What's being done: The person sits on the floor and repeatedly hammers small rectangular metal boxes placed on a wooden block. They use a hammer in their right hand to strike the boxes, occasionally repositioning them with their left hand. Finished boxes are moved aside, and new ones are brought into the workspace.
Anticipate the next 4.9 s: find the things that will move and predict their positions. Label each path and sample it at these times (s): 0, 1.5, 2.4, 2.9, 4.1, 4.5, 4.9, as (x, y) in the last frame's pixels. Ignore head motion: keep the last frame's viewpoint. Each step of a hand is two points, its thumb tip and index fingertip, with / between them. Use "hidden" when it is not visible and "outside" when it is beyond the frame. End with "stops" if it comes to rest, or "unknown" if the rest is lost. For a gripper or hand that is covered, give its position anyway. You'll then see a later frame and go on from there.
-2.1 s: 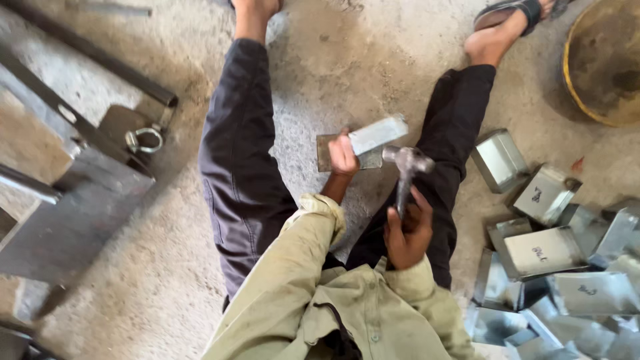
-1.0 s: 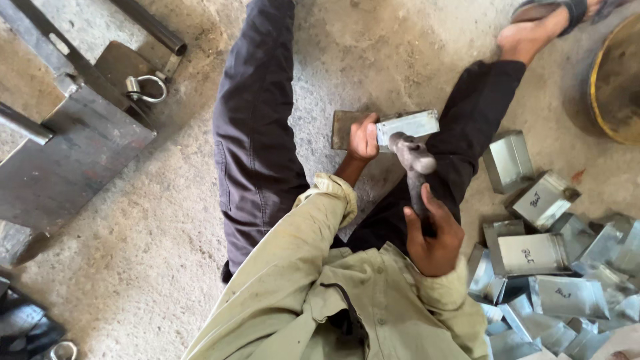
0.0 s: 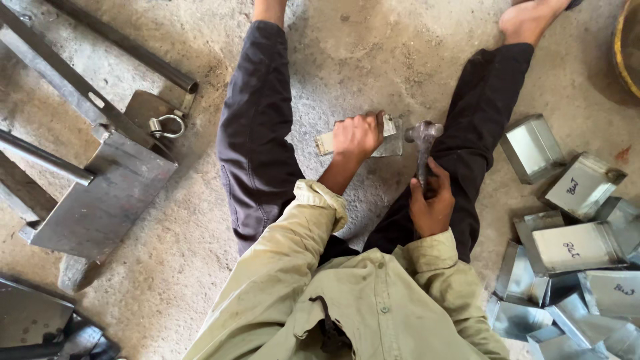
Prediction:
ball-peen hammer: (423, 152) (408, 168) (400, 176) (422, 182) (422, 182) (410, 162) (414, 152)
small rectangular metal box: (354, 135) (366, 157) outside hidden hidden hidden hidden
small rectangular metal box marked BWJ: (577, 247) (577, 247) (577, 247) (576, 255) (354, 142) (353, 137) (357, 145)
left hand: (382, 114)/(371, 128) (358, 146)/(368, 125) (323, 42)/(321, 4) (342, 182)/(346, 167) (346, 124)/(343, 112) (345, 119)/(351, 98) (358, 127)/(378, 117)
right hand: (414, 180)/(428, 159) (390, 176)/(408, 161) (382, 188)/(397, 171) (549, 230)/(556, 225) (378, 155)/(386, 147) (402, 166)/(401, 165) (406, 166)/(422, 141)

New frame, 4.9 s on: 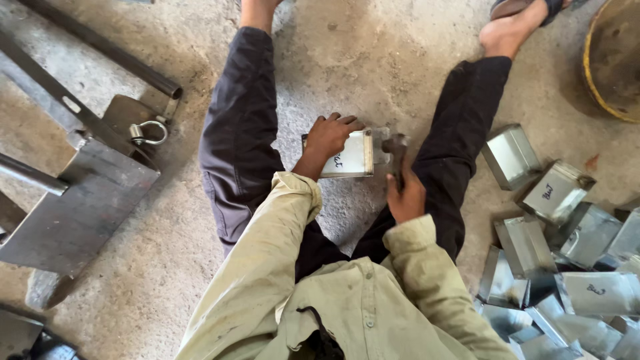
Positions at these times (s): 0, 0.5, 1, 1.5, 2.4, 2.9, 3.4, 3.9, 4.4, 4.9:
ball-peen hammer: (397, 162) (383, 150) (387, 160) (438, 142) (407, 149) (406, 141) (393, 159) (417, 166) (402, 175) (439, 201)
small rectangular metal box marked BWJ: (343, 154) (342, 154) (345, 158) (344, 139) (342, 140) (342, 139) (338, 138) (335, 148) (338, 138) (365, 130)
left hand: (343, 137)/(362, 127) (344, 135)/(364, 126) (345, 135)/(364, 126) (358, 140)/(362, 128) (360, 137)/(360, 131) (359, 136)/(362, 127) (364, 138)/(357, 120) (366, 130)/(355, 131) (372, 120)/(359, 128) (332, 130)/(345, 128)
right hand: (390, 175)/(405, 151) (384, 163)/(395, 139) (386, 171)/(396, 149) (426, 172)/(444, 148) (405, 164)/(417, 146) (402, 159)/(413, 141) (388, 173)/(398, 155) (408, 184)/(425, 163) (393, 194)/(407, 172) (420, 235)/(451, 220)

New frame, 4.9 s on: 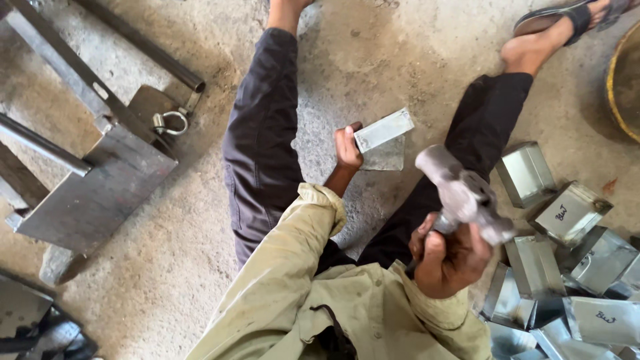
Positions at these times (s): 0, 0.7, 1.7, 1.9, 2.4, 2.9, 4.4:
ball-peen hammer: (458, 203) (370, 165) (409, 172) (413, 168) (408, 169) (435, 147) (376, 144)
small rectangular metal box marked BWJ: (383, 130) (381, 127) (349, 151) (353, 157) (355, 148) (362, 138) (399, 135)
left hand: (349, 128)/(361, 127) (350, 121)/(358, 136) (370, 140)/(377, 128) (365, 137)/(379, 128) (369, 140)/(388, 128) (381, 136)/(383, 128) (374, 143)/(372, 127)
right hand: (437, 236)/(471, 222) (378, 190)/(385, 167) (399, 183)/(415, 166) (402, 183)/(420, 164) (401, 183)/(417, 162) (429, 170)/(450, 144) (382, 173)/(381, 138)

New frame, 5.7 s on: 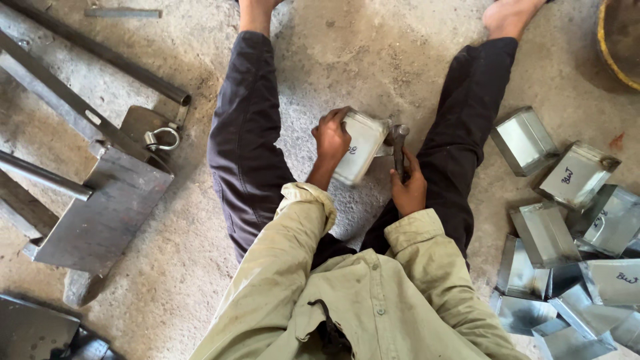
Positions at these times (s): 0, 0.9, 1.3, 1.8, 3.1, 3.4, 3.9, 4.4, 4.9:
ball-peen hammer: (399, 152) (387, 152) (384, 151) (391, 147) (377, 179) (447, 234) (392, 194) (397, 166) (395, 160)
small rectangular metal box marked BWJ: (354, 147) (334, 101) (331, 105) (339, 120) (384, 118) (395, 127) (388, 127) (345, 113) (337, 136)
left hand: (341, 124)/(349, 107) (360, 129)/(342, 88) (359, 124)/(343, 94) (341, 155)/(342, 149) (346, 121)/(360, 123) (362, 129)/(364, 130) (357, 128)/(361, 128) (368, 126)/(358, 125) (344, 122)/(328, 96)
right hand: (393, 172)/(406, 148) (382, 173)/(393, 151) (386, 173)/(396, 150) (384, 169)/(395, 145) (384, 220)/(400, 191) (415, 248)/(440, 227) (399, 224)/(416, 207) (396, 195)/(409, 174) (388, 182)/(401, 162)

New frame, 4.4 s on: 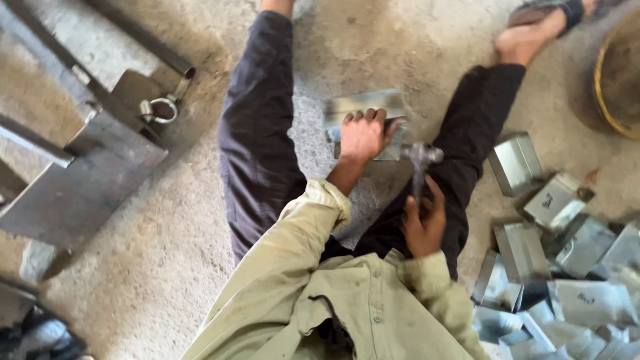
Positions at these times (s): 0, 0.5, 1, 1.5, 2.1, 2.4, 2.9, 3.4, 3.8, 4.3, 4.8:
ball-peen hammer: (420, 172) (401, 167) (422, 147) (422, 154) (418, 159) (405, 159) (398, 159) (394, 163) (380, 170) stops
small rectangular metal box marked BWJ: (364, 112) (353, 134) (370, 138) (368, 138) (354, 136) (362, 137) (359, 134) outside outside outside hidden
small rectangular metal box: (521, 252) (521, 252) (521, 252) (521, 252) (521, 252) (521, 252) (521, 252) (521, 252) (521, 252) (523, 239) (487, 189)
left hand: (385, 128)/(375, 126) (360, 121)/(349, 93) (348, 133)/(356, 96) (347, 134)/(353, 98) (341, 121)/(336, 104) (339, 104)/(336, 104) (348, 130)/(333, 119) (329, 9)/(350, 4) (351, 118)/(355, 113) (365, 140)/(368, 136) (362, 132)/(361, 134)
right hand: (407, 201)/(421, 181) (397, 186)/(412, 168) (415, 176)/(430, 165) (417, 181)/(432, 171) (411, 175)/(423, 164) (400, 175)/(413, 164) (395, 175)/(409, 161) (390, 180)/(403, 168) (454, 192)/(461, 186) (496, 258)/(519, 241) (488, 208)/(493, 203)

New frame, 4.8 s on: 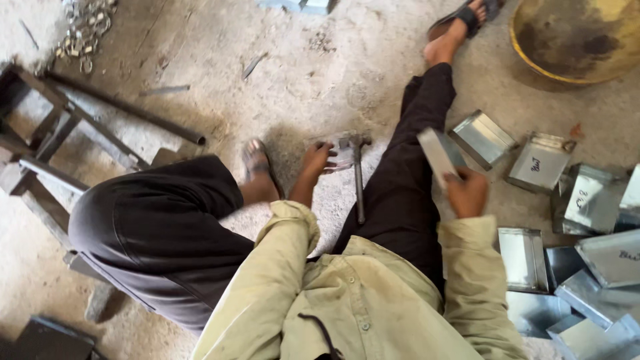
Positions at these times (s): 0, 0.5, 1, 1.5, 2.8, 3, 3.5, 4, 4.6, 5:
ball-peen hammer: (358, 175) (358, 150) (385, 145) (367, 123) (370, 125) (370, 143) (383, 143) (394, 111) (367, 134) (374, 133)
small rectangular metal box: (442, 158) (312, 151) (323, 147) (325, 143) (328, 147) (330, 148) (325, 121) (323, 129) (322, 133) (324, 136)
left hand: (329, 141)/(332, 146) (298, 150)/(287, 139) (319, 133)/(327, 124) (325, 124)/(340, 117) (328, 126)/(343, 120) (327, 126)/(343, 119) (330, 111)/(342, 101) (334, 121)/(334, 114) (334, 123)/(334, 118) (335, 125)/(335, 121)
right hand: (446, 174)/(452, 169) (339, 157)/(347, 145) (362, 156)/(367, 150) (350, 140)/(356, 118) (353, 136)/(355, 113) (364, 145)/(363, 125) (369, 152)/(376, 139) (366, 132)/(376, 106) (358, 142)/(364, 120) (361, 143)/(367, 123)

